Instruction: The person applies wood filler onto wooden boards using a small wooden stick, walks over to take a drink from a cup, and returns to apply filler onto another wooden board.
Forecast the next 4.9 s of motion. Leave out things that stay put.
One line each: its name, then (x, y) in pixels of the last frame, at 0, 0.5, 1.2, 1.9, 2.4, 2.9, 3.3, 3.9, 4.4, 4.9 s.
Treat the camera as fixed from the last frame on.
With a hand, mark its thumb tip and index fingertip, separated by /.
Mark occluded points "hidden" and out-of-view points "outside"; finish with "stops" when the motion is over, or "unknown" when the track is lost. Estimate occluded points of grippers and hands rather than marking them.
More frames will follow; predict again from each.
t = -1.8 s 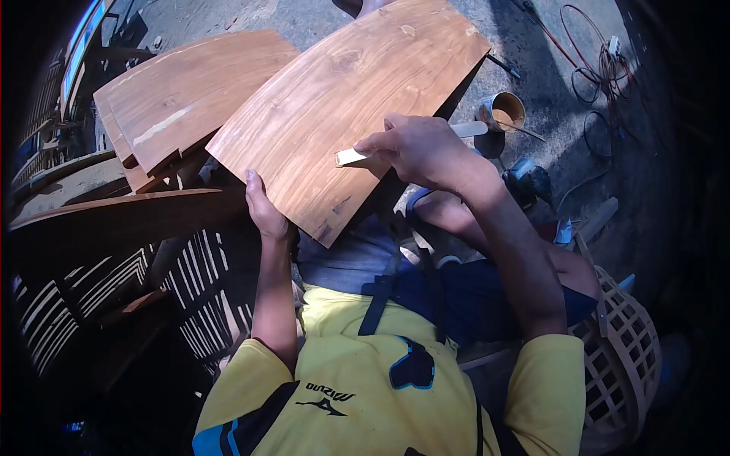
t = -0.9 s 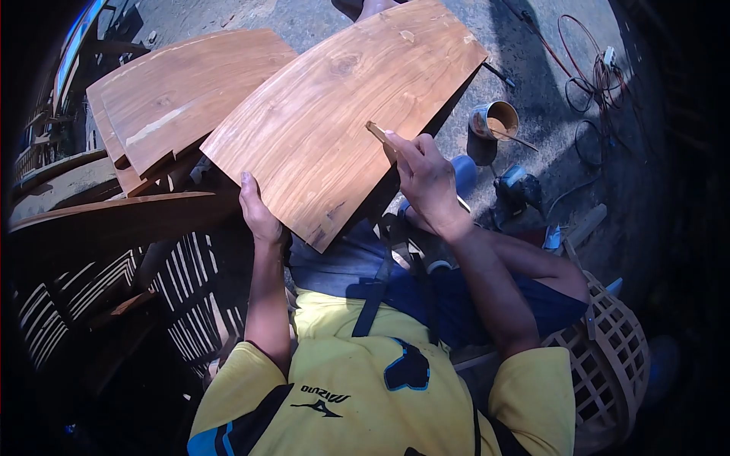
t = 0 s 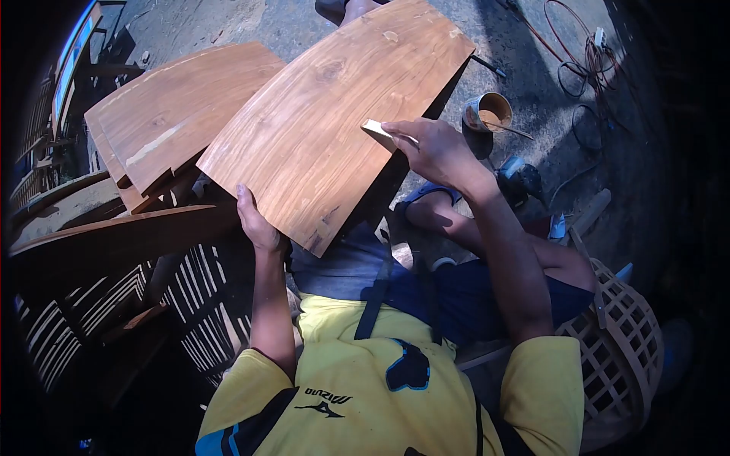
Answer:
curved wooden board: (335, 116) (336, 114) (321, 129) (314, 133) (333, 114) (355, 103) (355, 101) (349, 103) (348, 101) (338, 113)
small flat wooden stick: (411, 148) (417, 151) (387, 164) (352, 226) (398, 210) (528, 130) (518, 119) (527, 126) (521, 126) (441, 137)
right hand: (396, 141)/(388, 132) (395, 145)/(389, 135) (363, 175)/(346, 166) (325, 234)/(303, 216) (361, 212)/(352, 198) (511, 117)/(512, 116) (504, 108)/(503, 109) (529, 125)/(522, 120) (518, 122)/(517, 120) (422, 136)/(412, 121)

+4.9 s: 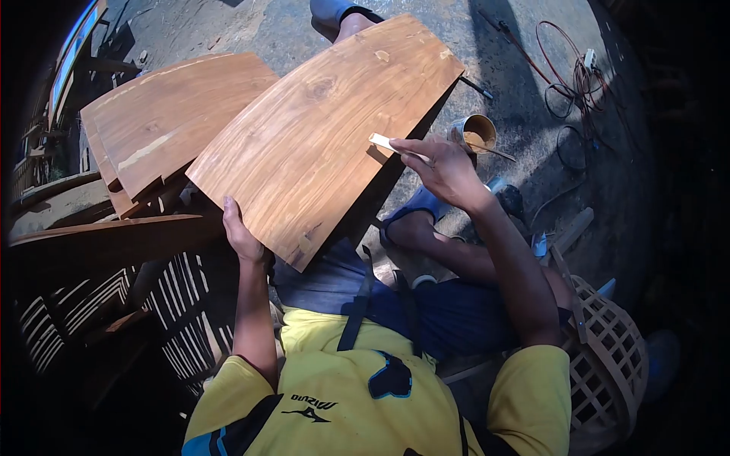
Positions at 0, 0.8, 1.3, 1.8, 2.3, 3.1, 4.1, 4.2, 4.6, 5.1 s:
small flat wooden stick: (424, 160) (416, 159) (418, 151) (426, 142) (429, 136) (448, 92) (440, 113) (438, 125) (429, 134) (435, 131)
right hand: (406, 158)/(397, 143) (390, 150)/(382, 139) (398, 140)/(391, 131) (403, 135)/(398, 124) (407, 128)/(405, 117) (419, 100)/(414, 96) (425, 108)/(417, 105) (435, 110)/(422, 111) (411, 120)/(404, 112) (412, 117)/(408, 110)

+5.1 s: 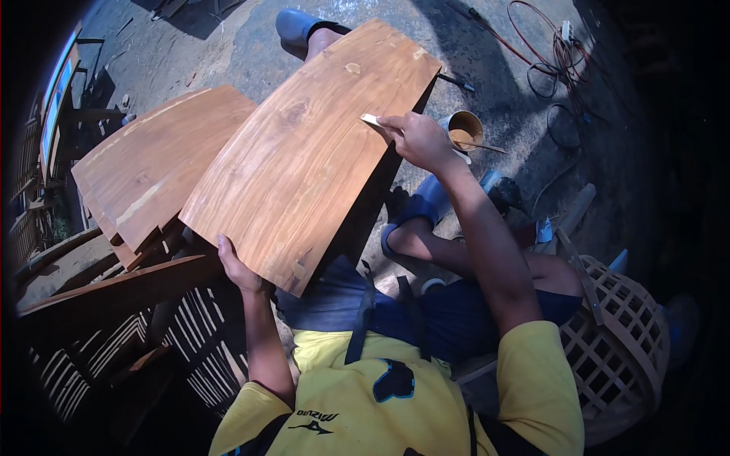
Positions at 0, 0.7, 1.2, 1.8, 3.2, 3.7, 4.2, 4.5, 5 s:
curved wooden board: (309, 148) (313, 145) (313, 143) (313, 140) (315, 142) (306, 155) (296, 167) (290, 173) (297, 162)
small flat wooden stick: (415, 138) (421, 127) (431, 120) (419, 70) (426, 108) (413, 127) (383, 183) (372, 208) (408, 211)
right hand: (389, 128)/(385, 122) (399, 114)/(395, 109) (403, 117)/(395, 110) (403, 89)/(391, 90) (401, 102)/(398, 101) (379, 119)/(380, 115) (348, 179)/(343, 169) (333, 207)/(329, 196) (387, 172)/(384, 189)

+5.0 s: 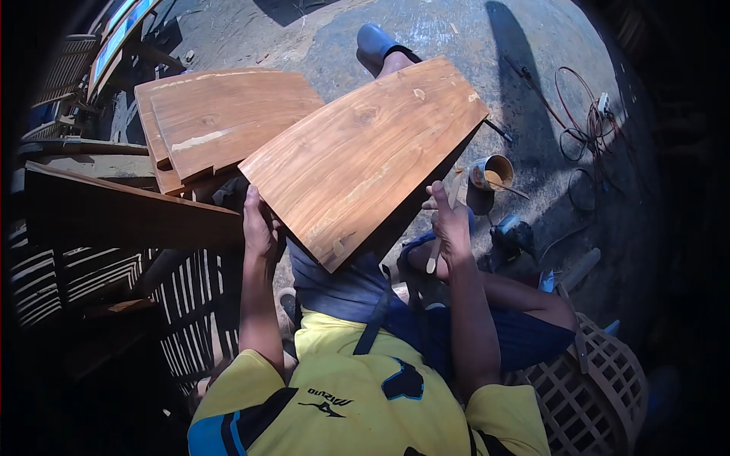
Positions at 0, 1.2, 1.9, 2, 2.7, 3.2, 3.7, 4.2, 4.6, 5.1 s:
curved wooden board: (365, 154) (418, 165) (425, 145) (403, 150) (403, 156) (406, 163) (401, 159) (394, 162) (416, 143) (427, 128)
small flat wooden stick: (445, 222) (492, 221) (481, 211) (486, 221) (460, 128) (456, 128) (481, 143) (525, 80) (491, 167) (548, 179)
left hand: (251, 185)/(273, 175) (231, 220)/(210, 215) (390, 91)/(371, 82) (383, 94)/(360, 85) (397, 100)/(381, 87) (392, 106)/(377, 89) (385, 103)/(367, 82) (379, 104)/(360, 86) (366, 97)/(350, 82) (348, 88)/(337, 75)
right hand: (438, 184)/(427, 200) (490, 196)/(490, 195) (468, 191)/(462, 182) (470, 189)/(470, 174) (443, 107)/(442, 80) (440, 113)/(439, 81) (459, 124)/(449, 98) (495, 69)/(479, 36) (455, 140)/(447, 109) (545, 165)/(554, 143)

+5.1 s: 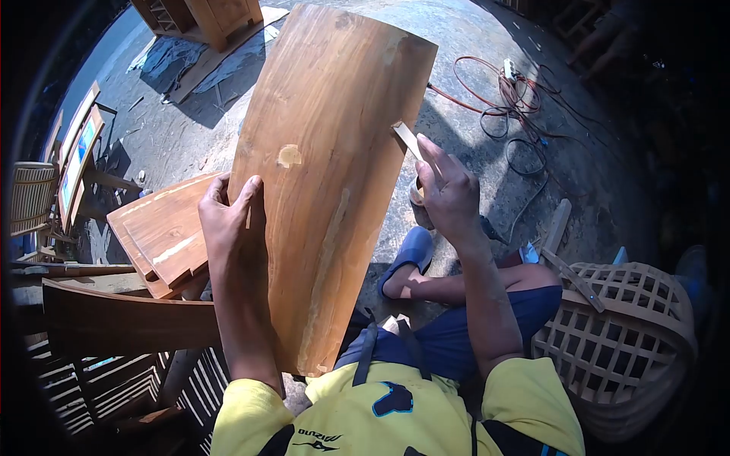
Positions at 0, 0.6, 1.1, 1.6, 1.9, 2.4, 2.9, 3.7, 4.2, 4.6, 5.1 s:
curved wooden board: (325, 182) (320, 192) (313, 204) (321, 198) (323, 197) (320, 197) (315, 200) (324, 204) (315, 201) (298, 200) (236, 108)
small flat wooden stick: (433, 171) (405, 179) (461, 170) (444, 187) (448, 188) (459, 187) (472, 182) (399, 177) (396, 198) (382, 191) (437, 155)
left hand: (255, 179)/(246, 171) (259, 180)/(248, 172) (250, 183)/(244, 180) (264, 177)/(255, 176) (266, 176)/(256, 176) (262, 178)/(252, 176) (265, 177)/(248, 173) (271, 179)/(252, 174) (266, 181)/(248, 176) (263, 185)/(248, 182) (157, 131)/(169, 129)
right hand: (424, 162)/(424, 140) (391, 174)/(383, 148) (456, 165)/(452, 162) (433, 185)/(434, 184) (437, 188)/(436, 186) (450, 188)/(446, 185) (474, 184)/(468, 179) (377, 162)/(379, 151) (368, 175)/(368, 160) (352, 174)/(362, 166) (434, 160)/(431, 141)

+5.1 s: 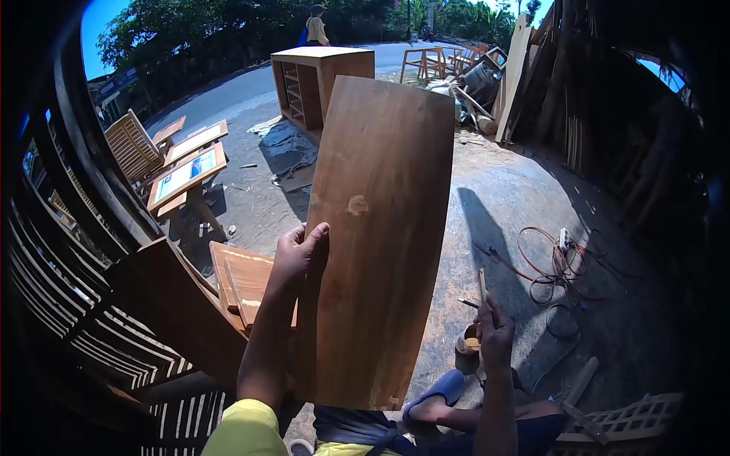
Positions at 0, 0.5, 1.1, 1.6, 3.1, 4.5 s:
curved wooden board: (376, 239) (328, 271) (332, 292) (350, 301) (354, 299) (365, 306)
small flat wooden stick: (485, 306) (422, 291) (405, 310) (406, 284) (420, 316) (427, 313)
left hand: (324, 225)/(326, 227) (325, 315)/(322, 306) (331, 344)/(326, 333) (346, 351)/(341, 340) (352, 351)/(349, 338) (354, 347)/(354, 340)
right hand: (482, 308)/(483, 296) (410, 288)/(405, 268) (391, 305)/(379, 291) (384, 276)/(379, 264) (410, 319)/(402, 306) (417, 315)/(412, 303)

